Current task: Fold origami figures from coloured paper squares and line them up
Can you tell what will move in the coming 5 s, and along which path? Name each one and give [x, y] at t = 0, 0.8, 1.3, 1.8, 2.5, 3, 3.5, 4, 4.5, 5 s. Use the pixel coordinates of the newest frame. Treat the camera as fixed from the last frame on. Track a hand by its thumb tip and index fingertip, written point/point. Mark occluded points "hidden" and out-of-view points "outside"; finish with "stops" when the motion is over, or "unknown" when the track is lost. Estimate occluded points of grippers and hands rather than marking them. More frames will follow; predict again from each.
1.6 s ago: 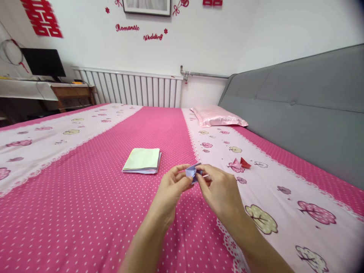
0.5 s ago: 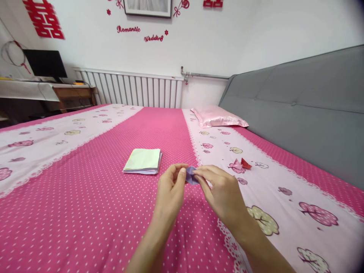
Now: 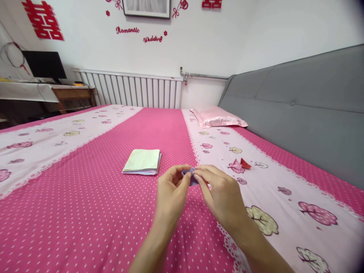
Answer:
lavender origami figure: [192, 176] [190, 176] [191, 177] [195, 178] [184, 183] [191, 172] [189, 174] [185, 177] [203, 164] [256, 154]
left hand: [194, 173]/[192, 168] [186, 177]/[190, 170] [186, 178]/[188, 169] [191, 172]/[193, 169] [182, 168]/[187, 168] [185, 166]/[185, 165] [192, 171]/[187, 166] [193, 176]/[190, 175] [190, 165]/[181, 163] [195, 170]/[186, 168]
right hand: [200, 176]/[191, 176] [197, 178]/[189, 177] [196, 177]/[190, 175] [197, 177]/[191, 179] [194, 187]/[186, 180] [199, 181]/[192, 182] [196, 183]/[191, 186] [194, 184]/[186, 187] [205, 170]/[199, 171] [265, 159]/[258, 158]

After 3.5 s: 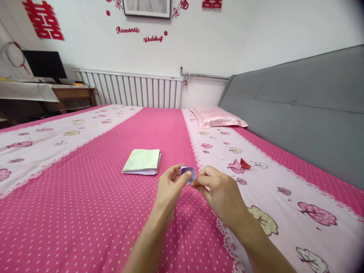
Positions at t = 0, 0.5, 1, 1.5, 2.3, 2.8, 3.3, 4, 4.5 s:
lavender origami figure: [188, 174] [184, 177] [203, 164] [256, 154] [256, 160] [255, 161] [248, 163] [227, 169] [227, 169]
left hand: [192, 171]/[186, 166] [192, 176]/[190, 175] [190, 165]/[181, 163] [194, 170]/[186, 168] [195, 171]/[186, 168] [194, 171]/[186, 168] [193, 175]/[186, 170] [209, 190]/[208, 181] [208, 189]/[206, 180]
right hand: [195, 183]/[191, 186] [194, 184]/[186, 187] [204, 171]/[199, 171] [264, 159]/[258, 158] [257, 164]/[260, 161] [258, 163]/[261, 160] [248, 149]/[247, 148] [157, 163]/[157, 158] [151, 171]/[150, 164]

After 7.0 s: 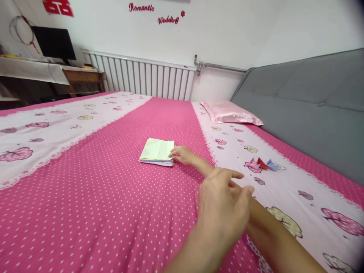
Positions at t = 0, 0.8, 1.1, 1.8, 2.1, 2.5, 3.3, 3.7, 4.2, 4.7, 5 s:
left hand: [250, 186]/[245, 177] [251, 188]/[246, 178] [251, 188]/[247, 178] [253, 188]/[249, 178] [254, 189]/[250, 178] [254, 189]/[250, 178] [256, 191]/[252, 179] [255, 190]/[251, 178] [257, 191]/[253, 180] stops

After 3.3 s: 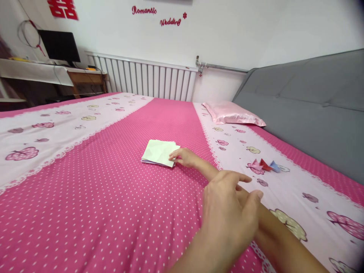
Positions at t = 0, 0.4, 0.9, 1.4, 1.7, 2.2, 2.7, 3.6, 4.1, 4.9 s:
pale green paper square: [162, 152] [162, 152] [161, 152] [161, 152] [161, 152] [160, 152] [160, 152] [168, 144] [180, 150] [203, 159]
right hand: [174, 161]/[168, 161] [173, 162]/[168, 161] [174, 165]/[165, 160] [174, 165]/[165, 160] [171, 165]/[166, 160] [171, 167]/[166, 160] [169, 167]/[165, 161] [182, 141]/[180, 141] unknown

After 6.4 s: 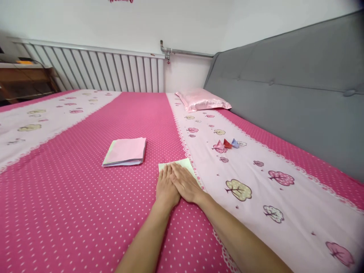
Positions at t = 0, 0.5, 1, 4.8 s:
pale green paper square: [180, 173] [181, 178] [182, 178] [172, 181]
left hand: [179, 182]/[177, 167] [175, 175]/[171, 165] [163, 170]/[159, 168] unknown
right hand: [171, 177]/[171, 165] [179, 174]/[181, 163] [198, 168]/[201, 159] [181, 192]/[175, 194]

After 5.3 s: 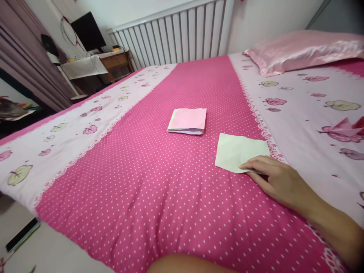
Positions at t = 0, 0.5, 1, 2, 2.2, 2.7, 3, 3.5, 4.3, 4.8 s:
pale green paper square: [242, 153] [244, 154] [245, 154] [245, 155] [245, 155] [253, 155] [260, 150] [260, 143] [265, 132] [254, 136]

